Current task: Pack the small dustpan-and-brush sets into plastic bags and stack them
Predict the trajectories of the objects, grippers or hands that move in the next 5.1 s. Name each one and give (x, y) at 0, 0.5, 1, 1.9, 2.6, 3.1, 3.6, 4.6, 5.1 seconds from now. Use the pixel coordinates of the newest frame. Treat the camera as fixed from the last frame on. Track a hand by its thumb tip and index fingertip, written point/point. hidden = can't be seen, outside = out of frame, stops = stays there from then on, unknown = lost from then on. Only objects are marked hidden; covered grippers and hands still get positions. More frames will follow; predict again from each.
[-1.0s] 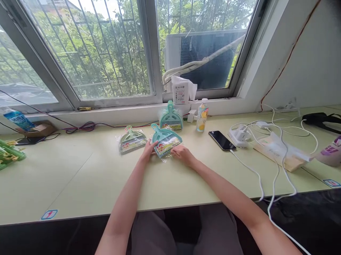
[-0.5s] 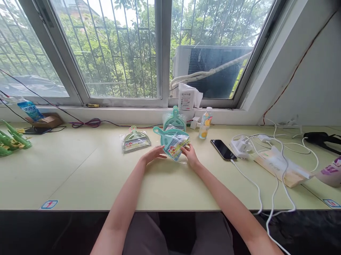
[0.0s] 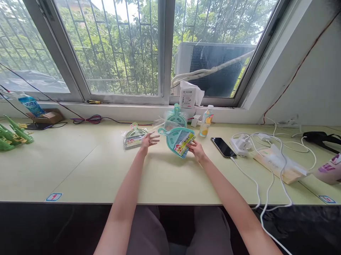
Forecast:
light blue dustpan: (178, 140) (181, 138) (169, 143) (181, 150) (182, 150) (169, 149) stops
small light blue brush: (178, 140) (180, 137) (169, 142) (175, 151) (177, 150) (192, 148) (196, 151) stops
colorful paper label: (184, 145) (186, 142) (204, 147) (214, 143) stops
clear plastic bag: (151, 130) (138, 134) stops
left hand: (149, 132)/(154, 132) (167, 138)/(170, 138) (161, 138)/(162, 141) (172, 142)/(175, 146) (172, 140)/(175, 138) (159, 139)/(160, 144) (156, 139)/(156, 143) (151, 140)/(153, 145) (151, 141)/(153, 146)
right hand: (186, 144)/(188, 140) (188, 143)/(189, 140) (204, 137)/(201, 143) (173, 146)/(176, 146) (177, 144)/(178, 144) (192, 141)/(193, 142) (194, 143)/(194, 143) (219, 140)/(216, 138) (216, 138)/(214, 136)

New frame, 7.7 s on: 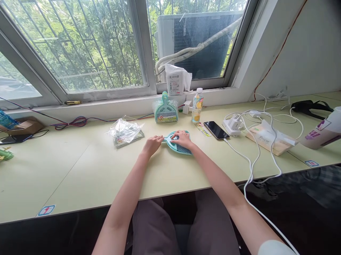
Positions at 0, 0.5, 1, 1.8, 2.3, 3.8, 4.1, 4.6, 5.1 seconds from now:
light blue dustpan: (178, 144) (178, 143) (178, 143) (176, 139) (173, 137) (158, 133) (161, 133) (163, 132) (163, 131)
small light blue brush: (176, 142) (176, 141) (177, 141) (175, 138) (172, 137) (157, 133) (160, 133) (162, 132) (161, 130)
colorful paper label: (204, 130) (204, 130) (204, 130) (204, 130) (204, 130) (182, 130) (175, 125) (169, 136) (167, 135)
left hand: (159, 141)/(164, 140) (160, 140)/(162, 141) (161, 140)/(162, 142) (163, 135)/(159, 125) (170, 141)/(170, 137) (155, 136)/(150, 129) (158, 136)/(154, 130) (162, 137)/(157, 129) (161, 137)/(156, 127)
right hand: (171, 141)/(172, 140) (171, 141)/(172, 140) (170, 141)/(171, 140) (171, 135)/(173, 134) (176, 130)/(175, 131) (181, 132)/(181, 132) (175, 127)/(176, 120) (163, 138)/(165, 130) (173, 131)/(181, 126)

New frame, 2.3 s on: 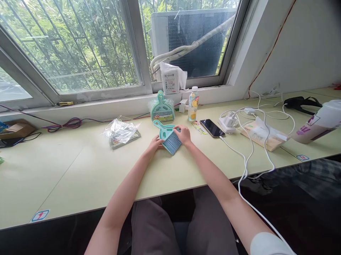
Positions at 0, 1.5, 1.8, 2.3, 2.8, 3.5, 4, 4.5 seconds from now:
light blue dustpan: (169, 137) (155, 133) (157, 133) (159, 132) stops
small light blue brush: (168, 137) (153, 133) (156, 133) (158, 132) stops
colorful paper label: (199, 128) (178, 129) (170, 124) (165, 136) stops
left hand: (166, 140)/(166, 136) (151, 136)/(146, 129) (154, 136)/(151, 130) (158, 137)/(153, 129) stops
right hand: (172, 130)/(172, 131) (177, 131)/(178, 131) (171, 126)/(172, 120) (159, 138)/(162, 130) (169, 131)/(177, 125) (165, 135)/(165, 133) stops

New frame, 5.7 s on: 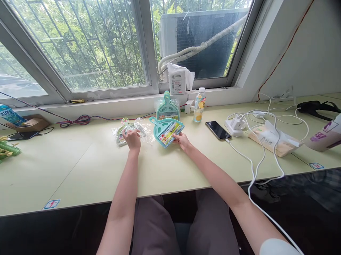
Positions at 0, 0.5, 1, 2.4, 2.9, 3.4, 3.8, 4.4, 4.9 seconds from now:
light blue dustpan: (167, 131) (166, 132) (160, 138) (167, 128) (168, 126) (167, 127) (167, 125) stops
small light blue brush: (166, 130) (165, 131) (158, 138) (166, 126) (167, 126) (166, 126) (166, 124) stops
colorful paper label: (171, 134) (170, 136) (166, 140) (171, 131) stops
clear plastic bag: (137, 130) (137, 131) (137, 127) (156, 115) (164, 116) (165, 120) (166, 121) (168, 122) (169, 123)
left hand: (135, 137)/(142, 133) (142, 135)/(144, 134) (132, 130)/(133, 128) (143, 124)/(143, 123) (157, 129)/(160, 128) (159, 129)/(162, 129) (163, 131)/(163, 128) (167, 132)/(167, 129) (168, 135)/(165, 129)
right hand: (172, 135)/(173, 133) (171, 136)/(172, 134) (168, 140)/(167, 137) (172, 133)/(172, 131) (172, 131)/(173, 130) (171, 132)/(173, 130) (171, 131)/(174, 129) stops

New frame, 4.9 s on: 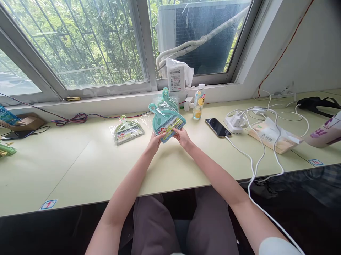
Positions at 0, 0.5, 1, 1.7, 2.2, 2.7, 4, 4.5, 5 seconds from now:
light blue dustpan: (168, 122) (171, 121) (170, 122) (163, 124) (161, 127) (165, 127) (166, 126) stops
small light blue brush: (167, 121) (170, 120) (169, 121) (162, 124) (160, 127) (164, 126) (165, 124) stops
colorful paper label: (171, 128) (175, 127) (173, 128) (165, 129) (162, 133) (167, 133) (167, 132) stops
clear plastic bag: (167, 120) (171, 120) (169, 122) (163, 127) (161, 129) (165, 129) (166, 127) stops
left hand: (167, 133)/(164, 127) (174, 138)/(175, 131) (166, 131)/(166, 127) (158, 132)/(159, 128) (155, 135)/(157, 131) (160, 139)/(163, 132) (158, 134)/(156, 128) (165, 139)/(161, 128) (161, 135)/(157, 126)
right hand: (172, 128)/(174, 127) (176, 125)/(178, 125) (174, 127)/(176, 126) (179, 125)/(177, 127) (177, 126)/(176, 126) (179, 125)/(179, 126) (173, 130)/(178, 120) (178, 129)/(182, 123) (177, 130)/(182, 120)

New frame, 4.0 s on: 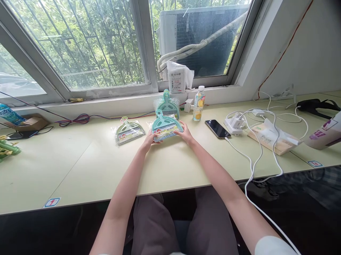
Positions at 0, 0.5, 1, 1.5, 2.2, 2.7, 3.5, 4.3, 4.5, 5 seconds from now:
light blue dustpan: (166, 127) (169, 126) (167, 125) (166, 125) (166, 127) (152, 128) (128, 131) stops
small light blue brush: (165, 125) (169, 125) (167, 123) (166, 123) (166, 125) (152, 127) (127, 129) stops
colorful paper label: (167, 132) (170, 132) (168, 131) (166, 131) (167, 132) (151, 134) (129, 136) (127, 135) stops
clear plastic bag: (166, 128) (169, 128) (167, 126) (166, 126) (166, 128) (152, 129) (128, 132) stops
bagged mint green dustpan set: (168, 106) (168, 106) (168, 106) (168, 106) (168, 106) (168, 106) (168, 106) (164, 110) (164, 111) (156, 136)
left hand: (159, 135)/(157, 128) (165, 139)/(161, 129) (162, 136)/(158, 127) (160, 136)/(157, 128) (128, 138)/(123, 136) (122, 140)/(113, 137) (139, 136)/(139, 136) (135, 136)/(136, 136) (135, 136)/(136, 136) (141, 132)/(143, 132)
right hand: (174, 131)/(179, 121) (179, 130)/(182, 124) (177, 131)/(183, 121) (174, 132)/(174, 129) (176, 132)/(175, 129) (162, 134)/(164, 134) (140, 133)/(143, 128) (175, 119)/(176, 119) (176, 120)/(176, 120) (172, 134)/(172, 137)

